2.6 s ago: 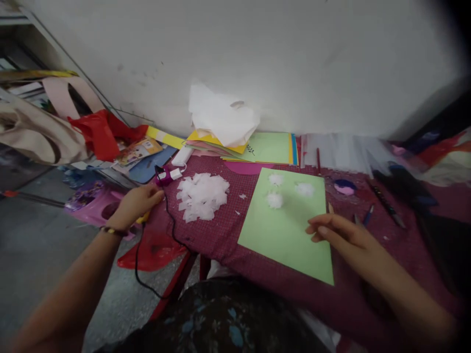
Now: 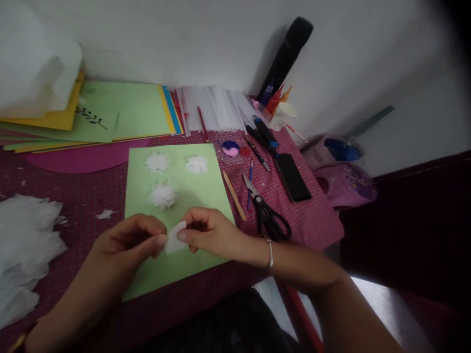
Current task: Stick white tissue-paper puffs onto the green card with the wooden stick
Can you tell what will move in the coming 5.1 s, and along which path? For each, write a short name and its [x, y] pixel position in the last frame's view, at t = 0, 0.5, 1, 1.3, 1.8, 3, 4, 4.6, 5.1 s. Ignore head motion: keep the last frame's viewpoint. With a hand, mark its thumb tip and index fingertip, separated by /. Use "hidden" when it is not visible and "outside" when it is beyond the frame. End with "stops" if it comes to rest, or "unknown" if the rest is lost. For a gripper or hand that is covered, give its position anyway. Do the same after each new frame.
pointed wooden stick: [234, 195] [234, 195] [234, 195] [221, 184] [244, 178] [246, 171] [237, 178] [242, 172] [240, 173]
small white tissue piece: [175, 237] [177, 238] [163, 231] [149, 225] [166, 201] [200, 196] [204, 202] stops
left hand: [165, 236]/[158, 242] [191, 259]/[177, 219] [164, 235]/[159, 237] [160, 229]/[153, 226] [167, 199]/[167, 201] [198, 202]/[197, 209] [204, 209]/[201, 213] [199, 204]/[200, 209] [200, 204]/[202, 208]
right hand: [169, 243]/[183, 233] [180, 235]/[187, 235] [220, 204]/[220, 200] [235, 198]/[225, 187] [235, 174]/[237, 170] [229, 175]/[223, 183] [220, 187]/[216, 196] [229, 174]/[224, 184] [227, 176]/[223, 186]

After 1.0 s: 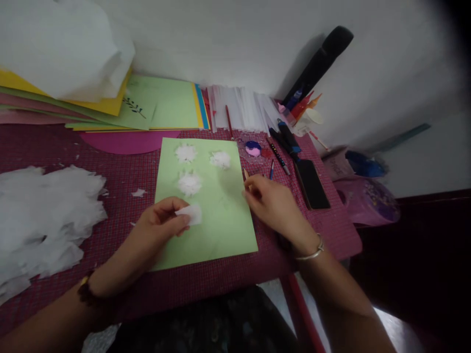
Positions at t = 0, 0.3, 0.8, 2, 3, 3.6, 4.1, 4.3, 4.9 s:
pointed wooden stick: [247, 176] [245, 178] [275, 169] [267, 170] [257, 177] [266, 170] [264, 171] [260, 175] [255, 179]
small white tissue piece: [190, 214] [179, 206] [196, 187] [222, 188] [226, 194] stops
left hand: [192, 217]/[186, 218] [188, 211]/[183, 207] [197, 185]/[197, 187] [221, 193]/[219, 199] [227, 200]/[222, 204] [221, 195]/[221, 200] [222, 195]/[223, 200] [222, 195]/[222, 201] [221, 195]/[223, 197]
right hand: [242, 198]/[242, 194] [255, 195]/[245, 183] [266, 168]/[266, 166] [257, 170]/[249, 177] [246, 181]/[240, 189] [256, 169]/[249, 179] [254, 171]/[247, 180] [249, 178]/[245, 187] [245, 181]/[239, 190]

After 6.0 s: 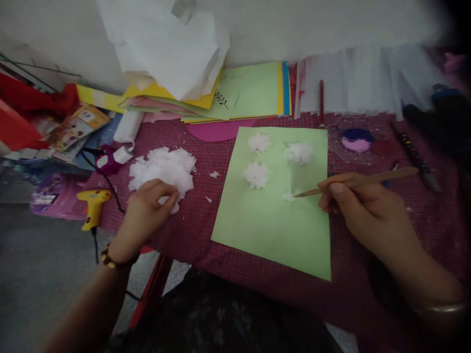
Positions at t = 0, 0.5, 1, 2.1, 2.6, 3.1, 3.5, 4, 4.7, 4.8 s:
pointed wooden stick: [356, 182] [355, 183] hidden [358, 185] [341, 189] [363, 187] [347, 194] [340, 193] [360, 187] [379, 187]
small white tissue piece: hidden [165, 180] [154, 178] [280, 189] [292, 207] [300, 197] [297, 198] [295, 195] stops
left hand: [179, 194]/[179, 197] [168, 178]/[167, 179] [160, 183]/[151, 183] [282, 191]/[277, 187] [295, 205]/[293, 208] [288, 198]/[290, 201] [293, 197]/[291, 200] [288, 215]/[281, 209] [281, 196]/[279, 201] [281, 195]/[279, 201]

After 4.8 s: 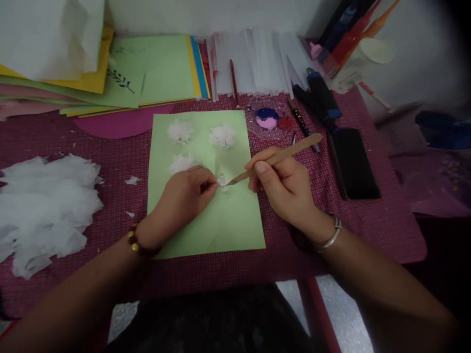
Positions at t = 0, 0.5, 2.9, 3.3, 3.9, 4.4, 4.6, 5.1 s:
pointed wooden stick: [275, 160] [259, 164] [267, 163] stops
small white tissue piece: hidden hidden outside [123, 210] [125, 206] [111, 213] [92, 211] [113, 216]
left hand: [213, 186]/[213, 192] [214, 186]/[214, 190] outside [87, 203]/[94, 199] [132, 203]/[128, 211] [117, 210]/[106, 213] [102, 213]/[93, 200] [118, 217]/[114, 214]
right hand: [254, 164]/[246, 173] [243, 170]/[238, 177] [245, 168]/[246, 179] stops

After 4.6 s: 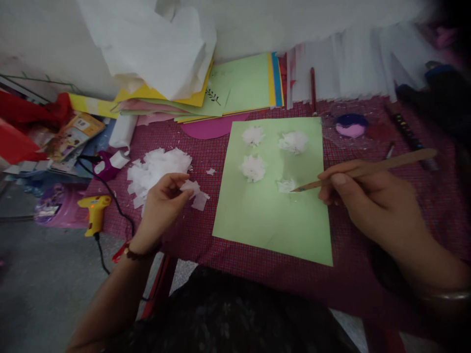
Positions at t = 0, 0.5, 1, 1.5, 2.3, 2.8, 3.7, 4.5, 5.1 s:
pointed wooden stick: [364, 171] [364, 171] [364, 171] [363, 168] [346, 170] [377, 159] [344, 175] [349, 184] [383, 182]
small white tissue piece: [190, 187] [199, 194] [199, 195] [235, 180] [279, 188] [297, 189] [287, 186] stops
small white tissue piece: hidden hidden hidden hidden hidden hidden [257, 188] [272, 185] [290, 187]
left hand: [194, 190]/[190, 180] [200, 196]/[197, 193] [196, 192]/[198, 193] [244, 182]/[241, 165] [271, 183]/[267, 183] [300, 188]/[295, 191] [283, 173]/[277, 172] [278, 184]/[278, 166] [285, 193]/[285, 195]
right hand: [331, 176]/[319, 183] [329, 176]/[320, 187] [329, 176]/[320, 185] [340, 168]/[327, 177] [328, 172]/[316, 180] [353, 159]/[335, 167] [323, 178]/[312, 184] [324, 185]/[314, 194] [343, 182]/[326, 191]

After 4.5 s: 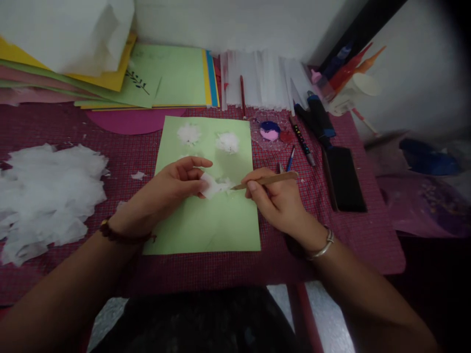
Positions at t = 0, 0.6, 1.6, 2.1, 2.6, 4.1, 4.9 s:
pointed wooden stick: [265, 181] [283, 178] [278, 178] [274, 174] [265, 184] [260, 190] [271, 176]
small white tissue piece: [210, 186] [227, 187] [225, 188] [225, 188] [225, 188] hidden hidden
small white tissue piece: [121, 206] [121, 206] [121, 206] [121, 215] [144, 202] [224, 187] [224, 188]
left hand: [212, 186]/[213, 168] [221, 193]/[222, 195] [169, 178]/[178, 180] [117, 220]/[125, 202] [153, 207]/[144, 205] [224, 184]/[219, 189] [148, 200]/[152, 205]
right hand: [248, 184]/[242, 192] [260, 181]/[250, 189] [256, 182]/[246, 188] [257, 178]/[250, 190] [247, 188]/[244, 201] [243, 191]/[235, 193] [257, 175]/[252, 181]

